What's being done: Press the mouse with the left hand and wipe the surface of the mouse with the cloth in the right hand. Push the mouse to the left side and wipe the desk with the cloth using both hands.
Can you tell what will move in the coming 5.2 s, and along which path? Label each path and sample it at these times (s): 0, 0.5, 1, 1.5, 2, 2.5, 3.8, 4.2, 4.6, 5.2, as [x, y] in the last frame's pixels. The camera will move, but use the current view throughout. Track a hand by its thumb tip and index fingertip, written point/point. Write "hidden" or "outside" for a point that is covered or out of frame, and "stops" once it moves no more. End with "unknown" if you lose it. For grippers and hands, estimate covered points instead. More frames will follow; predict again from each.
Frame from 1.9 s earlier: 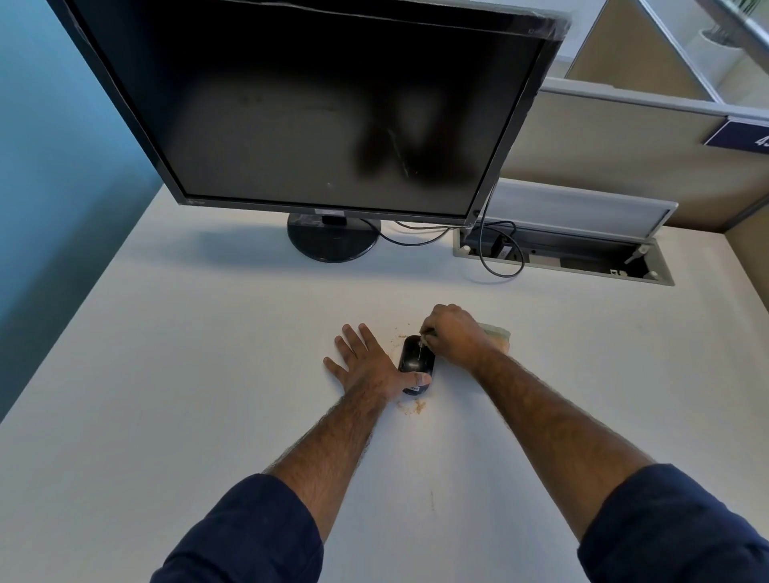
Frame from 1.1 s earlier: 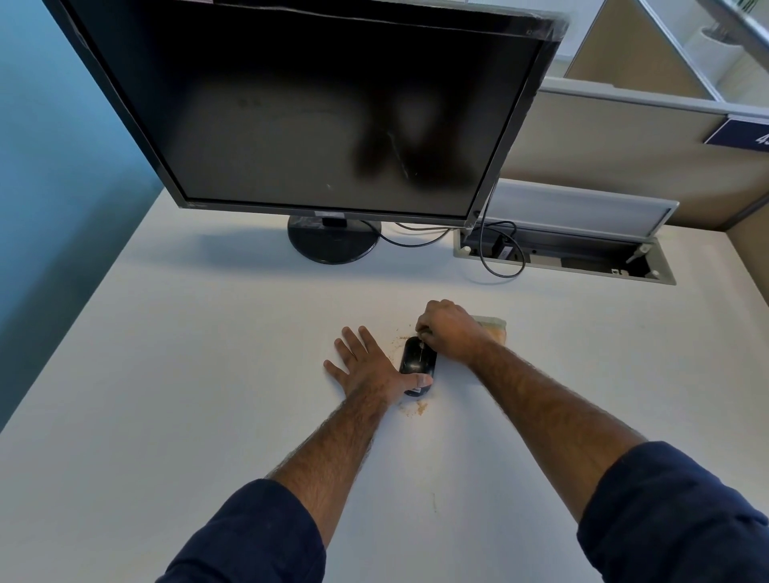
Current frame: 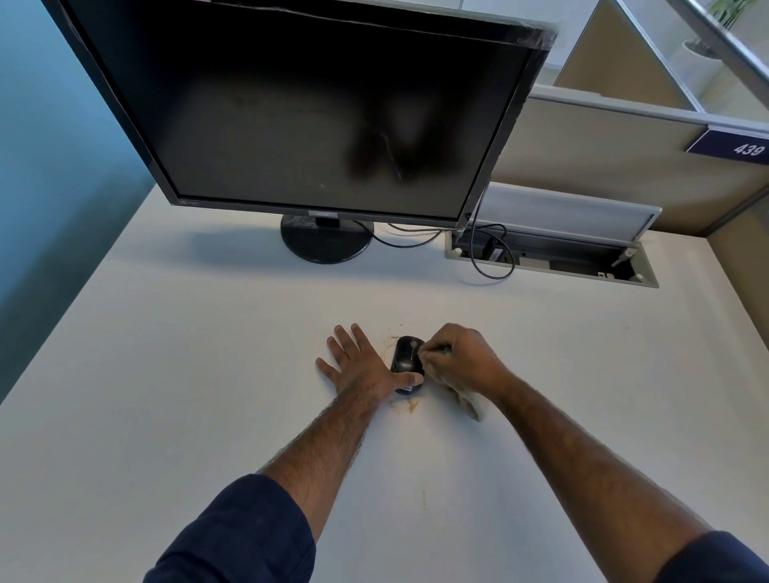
yellowish-green cleaning cloth: [459, 397] [452, 395] [474, 386] [461, 383] [467, 389] [460, 383] [480, 387] [476, 382] [459, 352] [455, 348]
left hand: [421, 379]/[347, 327] [423, 375]/[350, 325] [410, 345]/[344, 299] [408, 349]/[344, 301] [408, 349]/[342, 305] [407, 349]/[345, 304] [408, 348]/[343, 304] [409, 345]/[350, 302] [409, 342]/[358, 302] [421, 402]/[408, 323]
right hand: [428, 353]/[421, 353] [429, 355]/[423, 350] [408, 373]/[405, 371] [396, 392]/[388, 372] [402, 386]/[395, 380] [395, 397]/[385, 375] [413, 392]/[416, 395] [448, 353]/[447, 349] [439, 377]/[455, 339] [437, 359]/[454, 326]

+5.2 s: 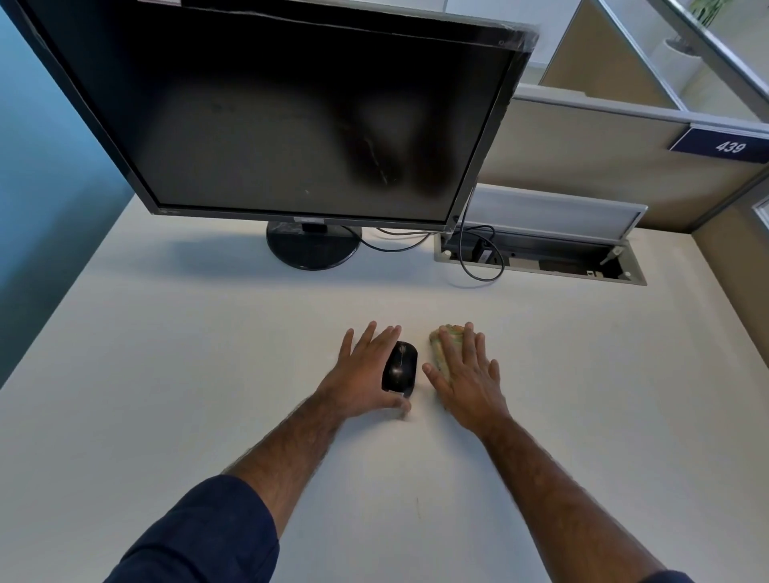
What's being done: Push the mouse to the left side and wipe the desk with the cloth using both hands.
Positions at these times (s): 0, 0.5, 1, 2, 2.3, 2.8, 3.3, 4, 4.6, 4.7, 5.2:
black computer mouse: [400, 369] [401, 371] [336, 365] [340, 368] [355, 372] [371, 378] stops
yellowish-green cleaning cloth: [446, 353] [443, 352] [421, 340] [403, 396] [418, 398] [420, 407] [501, 366] [588, 377] [636, 324] [635, 320] [635, 344]
left hand: [413, 409]/[398, 329] [409, 411]/[407, 329] [350, 406]/[331, 323] [352, 410]/[335, 325] [365, 414]/[350, 330] [382, 421]/[370, 337] [386, 422]/[370, 336] [493, 392]/[486, 336] [602, 375]/[606, 327] [607, 368]/[610, 324] [635, 351]/[631, 316]
right hand: [428, 366]/[444, 331] [428, 366]/[441, 328] [419, 343]/[420, 308] [416, 426]/[393, 403] [429, 429]/[406, 399] [430, 443]/[407, 413] [499, 377]/[487, 353] [593, 395]/[579, 363] [635, 341]/[624, 316] [633, 339]/[622, 312] [642, 333]/[646, 308]

